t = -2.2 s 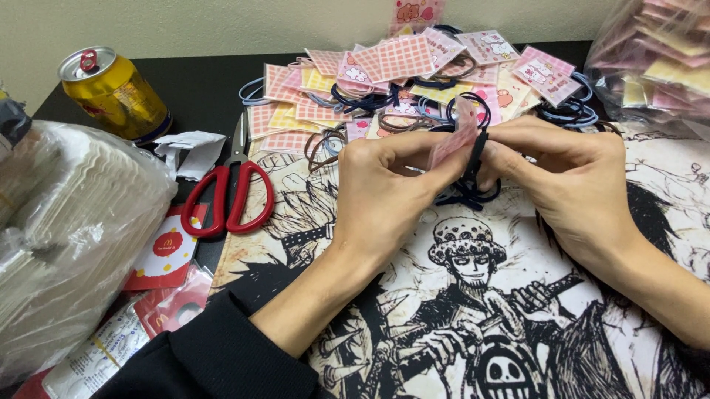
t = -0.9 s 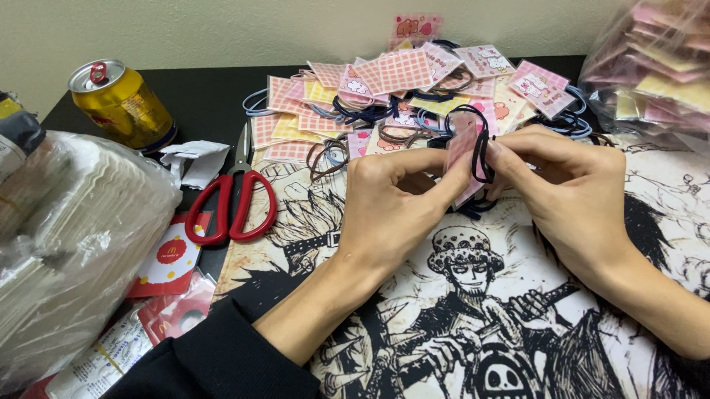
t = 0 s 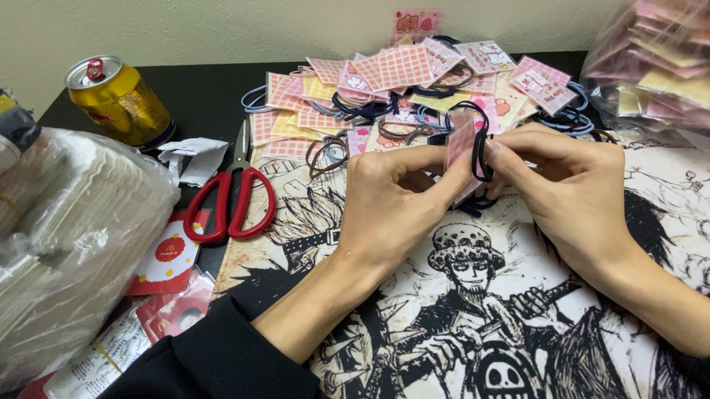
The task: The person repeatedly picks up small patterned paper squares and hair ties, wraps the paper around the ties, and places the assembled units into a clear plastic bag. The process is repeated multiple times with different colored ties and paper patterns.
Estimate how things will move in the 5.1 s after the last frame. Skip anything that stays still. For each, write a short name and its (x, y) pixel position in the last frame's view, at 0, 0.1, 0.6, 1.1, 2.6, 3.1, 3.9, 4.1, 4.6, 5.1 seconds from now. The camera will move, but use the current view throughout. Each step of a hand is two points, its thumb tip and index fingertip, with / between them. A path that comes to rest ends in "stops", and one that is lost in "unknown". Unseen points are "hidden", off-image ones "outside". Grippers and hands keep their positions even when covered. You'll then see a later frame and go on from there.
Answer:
pink plaid packet: (463, 153) (463, 153) (462, 152) (462, 153) (462, 155) (464, 157) (475, 159) stops
black hair tie: (481, 155) (482, 155) (481, 156) (481, 157) (480, 157) (483, 158) (494, 151) (495, 151) (499, 148) (502, 146)
left hand: (471, 157)/(481, 162) (472, 157)/(481, 160) (472, 159)/(481, 162) (476, 157)/(482, 171) (476, 154)/(486, 171) (473, 161)/(483, 179) (473, 161)/(481, 162) (474, 163)/(479, 159) stops
right hand: (488, 149)/(480, 154) (489, 148)/(482, 157) (489, 148)/(481, 156) (489, 148)/(482, 155) (487, 151)/(479, 151) (488, 151)/(482, 151) (495, 143)/(485, 147) (495, 141)/(483, 140) (498, 139)/(487, 140) (501, 136)/(490, 138)

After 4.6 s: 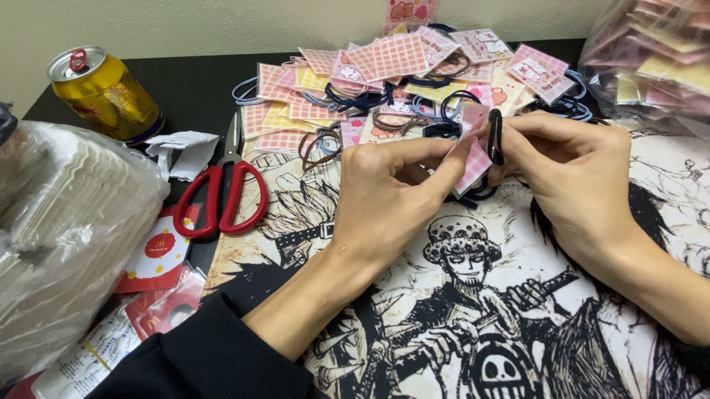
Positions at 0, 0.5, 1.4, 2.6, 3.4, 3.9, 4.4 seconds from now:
pink plaid packet: (472, 149) (473, 146) (446, 128) (418, 149) (430, 161) (439, 162) (433, 151)
black hair tie: (495, 137) (498, 135) (499, 124) (484, 133) (473, 163) (488, 159) (490, 136)
left hand: (466, 153)/(471, 144) (463, 151)/(472, 143) (443, 139)/(443, 105) (447, 143)/(445, 120) (457, 154)/(469, 123) (461, 164)/(470, 133) (462, 159)/(462, 125)
right hand: (494, 128)/(483, 129) (497, 124)/(486, 127) (508, 121)/(496, 123) (501, 130)/(498, 122) (481, 146)/(476, 137) (482, 146)/(480, 130) (508, 126)/(478, 127)

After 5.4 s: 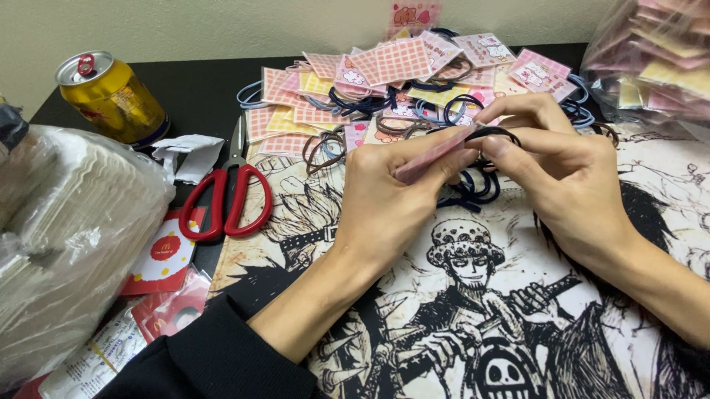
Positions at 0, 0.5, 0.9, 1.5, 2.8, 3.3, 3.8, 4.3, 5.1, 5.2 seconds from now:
pink plaid packet: (435, 155) (442, 159) (455, 167) (468, 125) (498, 129) (476, 127) (480, 154) (474, 176) (475, 167) (473, 168)
black hair tie: (493, 142) (497, 146) (501, 161) (513, 124) hidden hidden hidden hidden hidden hidden
left hand: (471, 159)/(471, 122) (477, 169)/(477, 132) (476, 178)/(496, 140) (456, 140)/(453, 114) (455, 136)/(453, 121) (448, 138)/(458, 128) (476, 190)/(465, 176) (492, 163)/(481, 178) (483, 167)/(481, 153) (485, 168)/(486, 155)
right hand: (488, 145)/(471, 143) (481, 163)/(472, 182) (471, 179)/(446, 169) (493, 141)/(481, 165) (495, 142)/(483, 172) (485, 155)/(475, 121) (514, 134)/(514, 85) (501, 141)/(485, 132) (517, 133)/(490, 127) (529, 118)/(491, 128)

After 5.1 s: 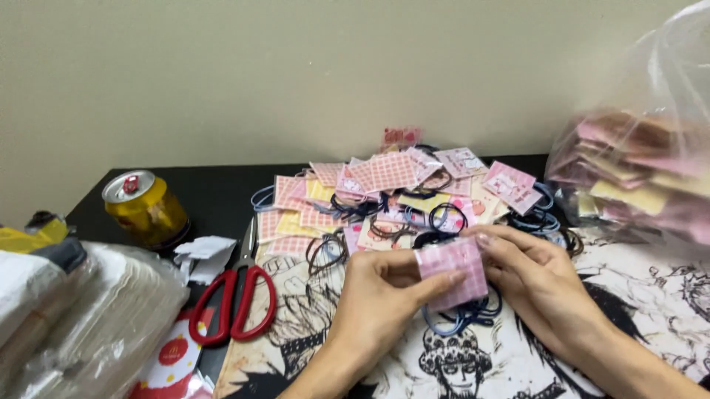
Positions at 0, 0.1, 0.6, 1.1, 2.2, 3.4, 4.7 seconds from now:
pink plaid packet: (451, 273) (450, 273) (453, 280) (452, 280) (435, 263) (441, 254) (431, 265)
left hand: (455, 278)/(454, 263) (457, 279)/(458, 265) (460, 283)/(458, 272) (451, 288)/(449, 272) (444, 261)/(442, 256) (422, 244)/(420, 237) (429, 251)/(430, 237)
right hand: (484, 242)/(463, 234) (493, 231)/(464, 235) (460, 265)/(449, 246) (458, 274)/(449, 244) (466, 247)/(459, 245) (479, 238)/(458, 243) (480, 237)/(454, 250)

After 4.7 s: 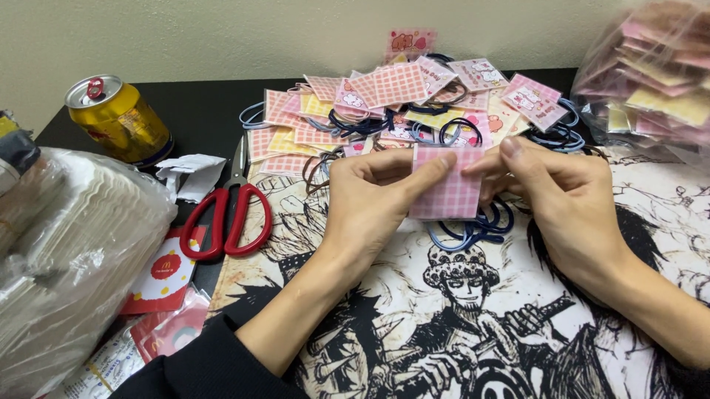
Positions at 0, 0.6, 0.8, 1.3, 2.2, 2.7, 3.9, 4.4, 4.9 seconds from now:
pink plaid packet: (446, 183) (468, 191) (463, 189) (464, 190) (472, 183) (512, 164) outside outside hidden
left hand: (448, 163)/(447, 151) (455, 167)/(459, 172) (460, 175)/(459, 178) (457, 169)/(459, 173) (448, 167)/(451, 160) (458, 175)/(451, 158) (655, 93)/outside outside (501, 169)/(504, 151)
right hand: (507, 149)/(473, 167) (530, 130)/(487, 152) (522, 135)/(479, 155) (510, 144)/(477, 157) (528, 129)/(495, 154) (582, 123)/(538, 141) outside outside (648, 33)/outside

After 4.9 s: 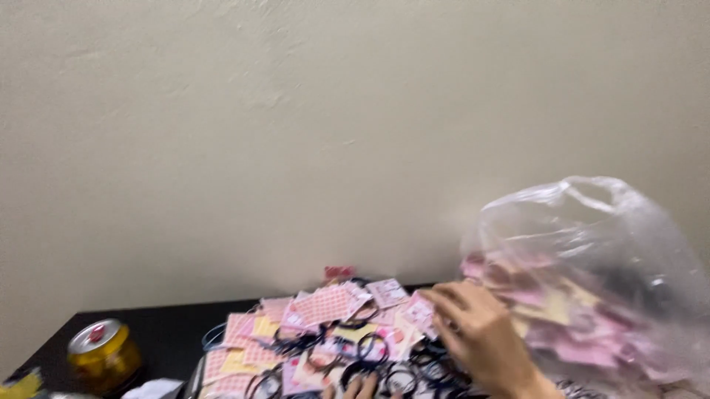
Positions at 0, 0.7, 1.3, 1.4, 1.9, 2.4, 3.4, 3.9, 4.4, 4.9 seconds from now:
salmon checkered packet with cartoon front: (420, 311) (423, 284) (349, 383) (327, 384) (312, 397) outside outside outside outside outside
left hand: (403, 398)/(398, 383) outside/(364, 346) (336, 384)/(327, 354) (318, 373)/(308, 352) (292, 395)/(284, 374) (276, 385)/(278, 375) outside outside outside outside
right hand: (432, 316)/(421, 292) (420, 322)/(425, 298) (342, 388)/(331, 365) (343, 380)/(345, 340) (335, 375)/(331, 363) (233, 349)/(242, 346) outside/(379, 397) outside outside/(381, 391) outside

